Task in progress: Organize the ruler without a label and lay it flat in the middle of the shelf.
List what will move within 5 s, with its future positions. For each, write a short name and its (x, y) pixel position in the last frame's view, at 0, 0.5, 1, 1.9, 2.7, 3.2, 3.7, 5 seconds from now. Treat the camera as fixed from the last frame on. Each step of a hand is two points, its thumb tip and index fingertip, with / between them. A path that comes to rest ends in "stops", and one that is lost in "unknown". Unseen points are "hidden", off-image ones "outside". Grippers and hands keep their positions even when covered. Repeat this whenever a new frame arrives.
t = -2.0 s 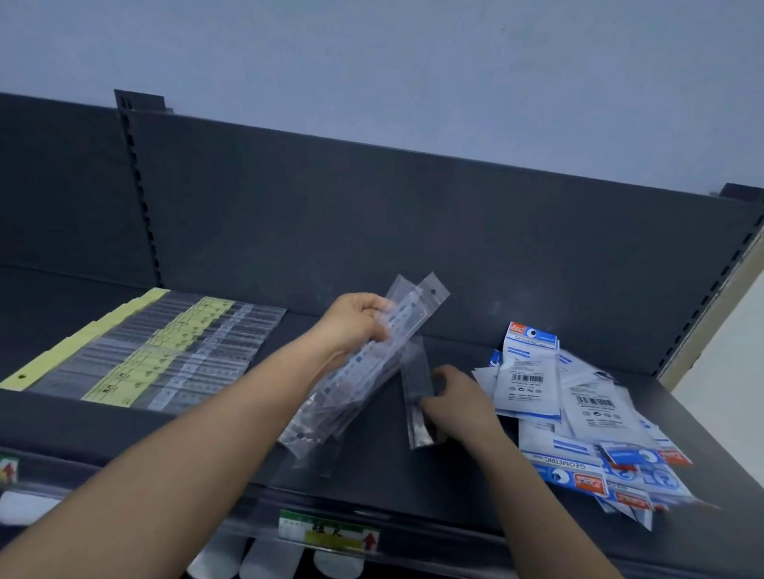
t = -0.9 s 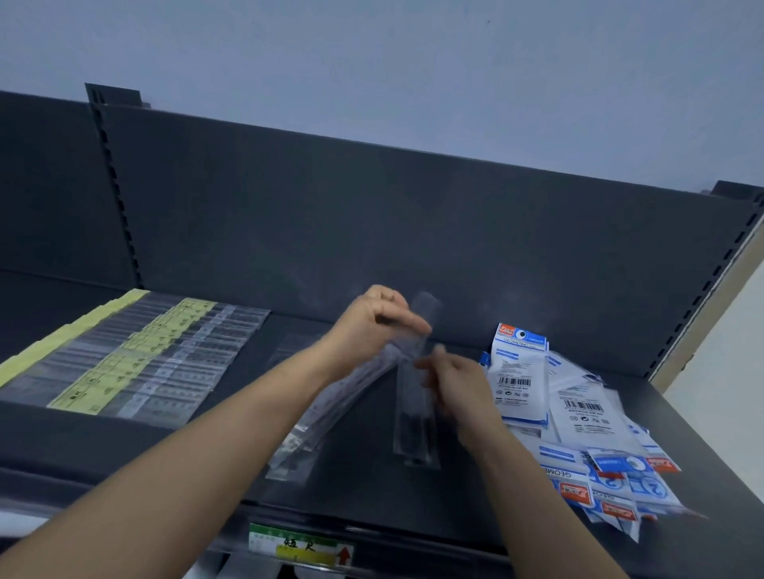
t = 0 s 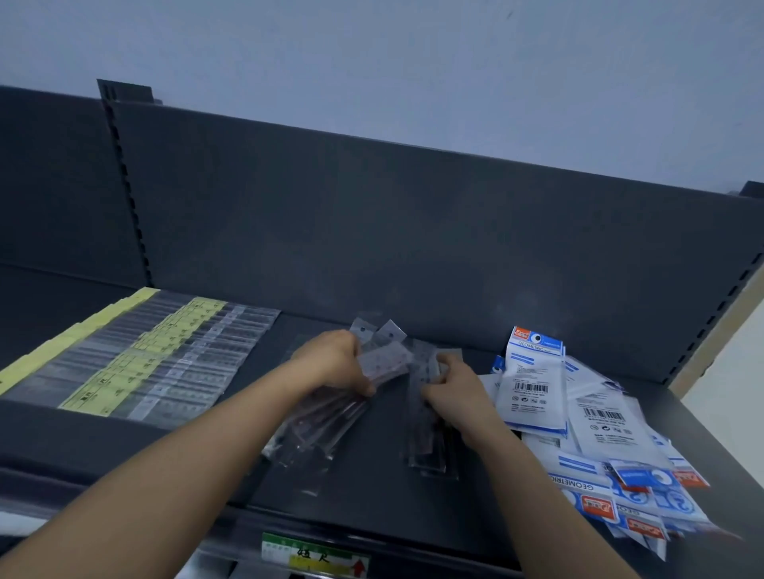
stack of clear packaged rulers: (432, 415) (448, 440) stops
loose bunch of clear packaged rulers: (338, 400) (340, 381) (332, 382) (328, 382) (317, 415) stops
small bunch of clear sleeved rulers: hidden (422, 364) (432, 357) (433, 379) (423, 355) (414, 340) (424, 331) (420, 350)
left hand: (372, 391)/(353, 367) (365, 345)/(351, 332) (370, 343)/(363, 331) (363, 331)/(356, 316) (380, 321)/(390, 307) (408, 327)/(420, 317) (389, 317)/(397, 319) (380, 297)/(394, 293)
right hand: (423, 390)/(429, 356) (420, 363)/(415, 329) (411, 319)/(414, 322) (426, 345)/(407, 359) (426, 333)/(421, 340) (421, 320)/(398, 326) (413, 327)/(401, 319) (409, 331)/(412, 329)

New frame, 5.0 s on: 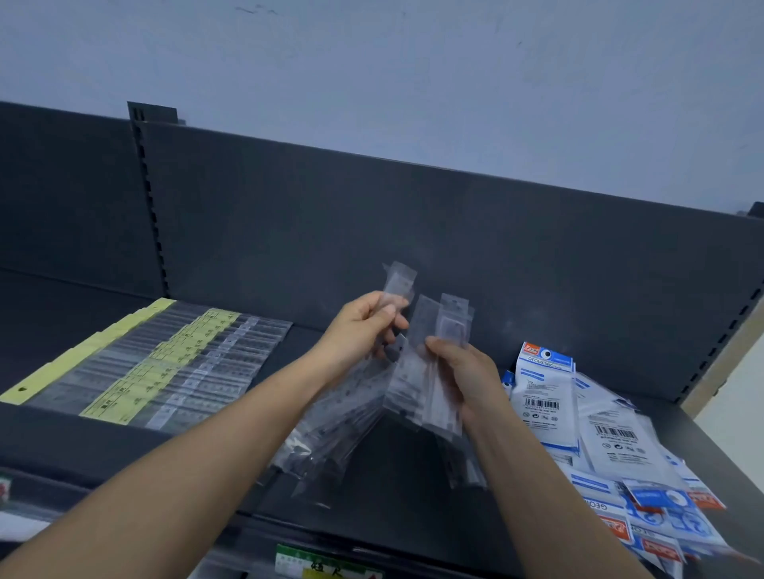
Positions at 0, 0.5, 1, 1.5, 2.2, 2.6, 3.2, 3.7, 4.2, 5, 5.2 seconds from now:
stack of clear packaged rulers: (462, 456) (462, 456) (462, 456) (462, 456) (443, 424) (429, 430) stops
loose bunch of clear packaged rulers: (335, 424) (335, 424) (335, 424) (335, 424) (348, 410) (334, 403) (314, 449) stops
small bunch of clear sleeved rulers: (432, 364) (448, 372) (437, 364) (441, 390) hidden hidden hidden hidden hidden hidden hidden
handful of clear sleeved rulers: hidden hidden hidden hidden hidden hidden (371, 341) (373, 344) (362, 344) (391, 353) (390, 347)
left hand: (393, 312)/(407, 308) (402, 338)/(429, 331) (401, 315)/(407, 306) (413, 350)/(413, 345) (385, 393)/(370, 365) (375, 375)/(347, 367) (376, 325)/(377, 328) (375, 323)/(377, 320) (373, 316)/(374, 316) (407, 336)/(409, 330) (403, 335)/(402, 331)
right hand: (421, 345)/(424, 343) (426, 353)/(418, 348) (432, 341)/(422, 333) (442, 361)/(449, 357) (394, 405)/(404, 374) (395, 393)/(405, 374) (394, 344)/(393, 341) (396, 346)/(392, 336) (415, 327)/(407, 340) (433, 374)/(448, 368) (442, 388)/(462, 358)

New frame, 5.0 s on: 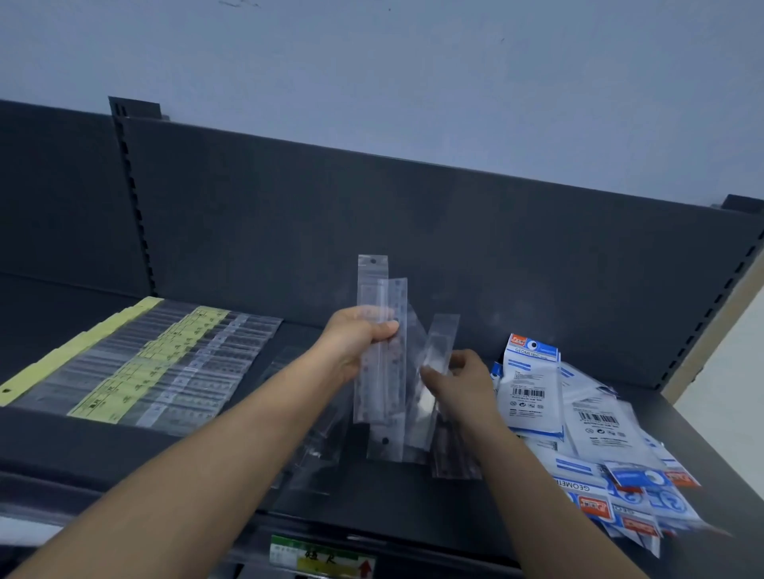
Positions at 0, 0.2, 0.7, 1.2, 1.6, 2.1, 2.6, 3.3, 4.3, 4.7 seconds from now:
stack of clear packaged rulers: (448, 436) (448, 436) (448, 436) (448, 436) (417, 404) (411, 426) stops
loose bunch of clear packaged rulers: (316, 442) (316, 442) (316, 442) (316, 442) (321, 403) (316, 417) (316, 417) (323, 404) (273, 445) (273, 445)
handful of clear sleeved rulers: (381, 346) (380, 340) (365, 349) (393, 334) hidden hidden hidden hidden hidden hidden
fan of clear sleeved rulers: hidden hidden hidden hidden hidden (340, 323) (380, 297) (428, 330) (364, 344) (369, 332)
left hand: (397, 330)/(398, 323) (393, 329)/(391, 325) (369, 308)/(391, 327) (383, 306)/(399, 325) (350, 399)/(322, 356) (339, 350)/(330, 349) (366, 344)/(370, 330) (370, 358)/(367, 353) (363, 334)/(364, 339) (359, 328)/(357, 329)
right hand: (423, 366)/(437, 360) (432, 379)/(451, 350) (403, 328)/(398, 336) (405, 342)/(408, 343) (428, 376)/(432, 359) (367, 355)/(370, 355) (377, 331)/(376, 330) (421, 342)/(420, 345) (376, 331)/(376, 335) (381, 323)/(392, 334)

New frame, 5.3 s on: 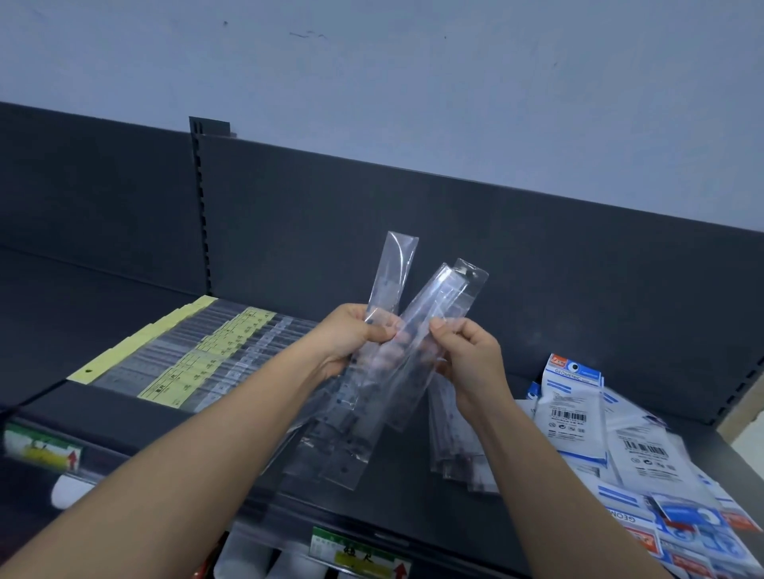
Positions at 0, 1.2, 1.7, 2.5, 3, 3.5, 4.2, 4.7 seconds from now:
stack of clear packaged rulers: (455, 436) (455, 436) (455, 436) (455, 436) (455, 436) (455, 436) (455, 436) (473, 412)
fan of clear sleeved rulers: (418, 340) (426, 351) (423, 357) (442, 348) (433, 368) (432, 363) (443, 364) (464, 399)
left hand: (394, 335)/(403, 328) (375, 315)/(391, 313) (363, 342)/(375, 340) (380, 310)/(359, 337) (374, 300)/(379, 307) (375, 352)/(399, 349) (429, 357)/(424, 369) (457, 390)/(442, 394)
right hand: (429, 321)/(432, 336) (443, 323)/(444, 315) (438, 330)/(441, 326) (432, 334)/(431, 336) (404, 361)/(396, 364) (403, 365)/(394, 364) (441, 340)/(457, 354) (480, 377)/(496, 364)

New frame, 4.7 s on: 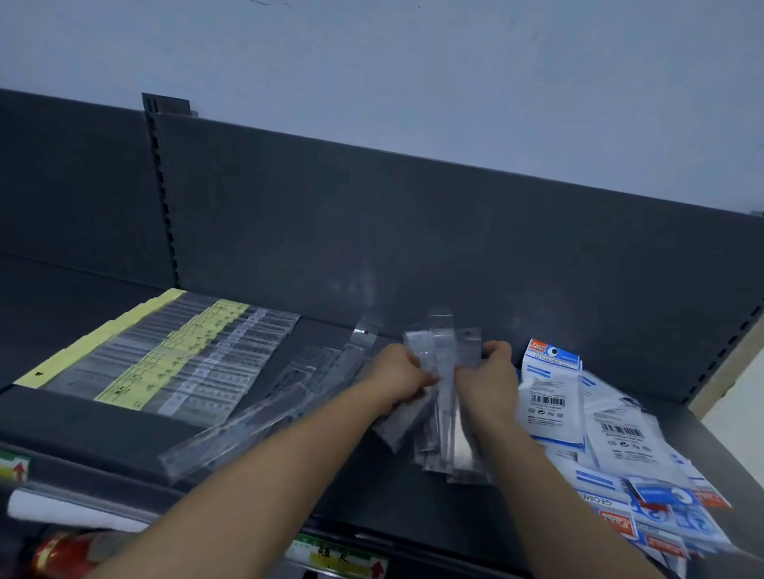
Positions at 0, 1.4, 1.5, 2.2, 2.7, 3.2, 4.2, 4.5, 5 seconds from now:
stack of clear packaged rulers: (448, 406) (427, 417) (427, 417) (427, 417) (427, 417) (427, 417) (430, 402) (431, 401) (432, 411)
loose bunch of clear packaged rulers: (301, 392) (301, 392) (301, 392) (301, 392) (324, 415) (337, 357) (326, 388) (333, 364) (352, 322)
clear sleeved ruler: hidden (389, 312) (409, 313) (371, 350) (403, 347) (401, 352) hidden hidden hidden
left hand: (437, 379)/(421, 384) (379, 369)/(367, 353) (379, 350)/(368, 337) (359, 273)/(342, 266) (340, 412)/(317, 388) (359, 330)/(363, 338) (337, 387)/(325, 367) (324, 371)/(328, 362) (376, 332)/(366, 304)
right hand: (460, 366)/(475, 351) (384, 319)/(388, 338) (404, 315)/(408, 331) (357, 330)/(355, 345) (394, 333)/(399, 347) (394, 336)/(389, 340) (421, 369)/(448, 353) (416, 363)/(440, 341) (401, 347)/(407, 353)

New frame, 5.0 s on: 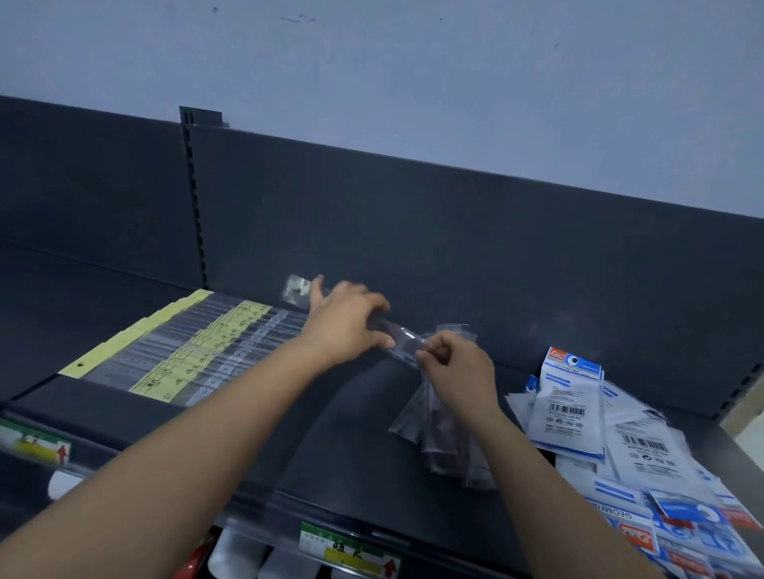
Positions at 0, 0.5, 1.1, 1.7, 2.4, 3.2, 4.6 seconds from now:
stack of clear packaged rulers: (448, 415) (453, 397) (457, 399) (451, 417) (443, 395) (431, 358) (404, 375)
loose bunch of clear packaged rulers: (370, 325) (415, 304) hidden hidden hidden hidden hidden
left hand: (393, 335)/(384, 308) (436, 328)/(436, 328) (448, 387)/(440, 390) (449, 413)/(449, 391) (453, 400)/(429, 357) (411, 357)/(423, 307) (376, 391)/(397, 313)
right hand: (417, 351)/(423, 356) (460, 354)/(458, 369) (468, 381)/(485, 410) (440, 397)/(465, 396) (437, 380)/(441, 367) (405, 355)/(416, 331) (420, 371)/(413, 360)

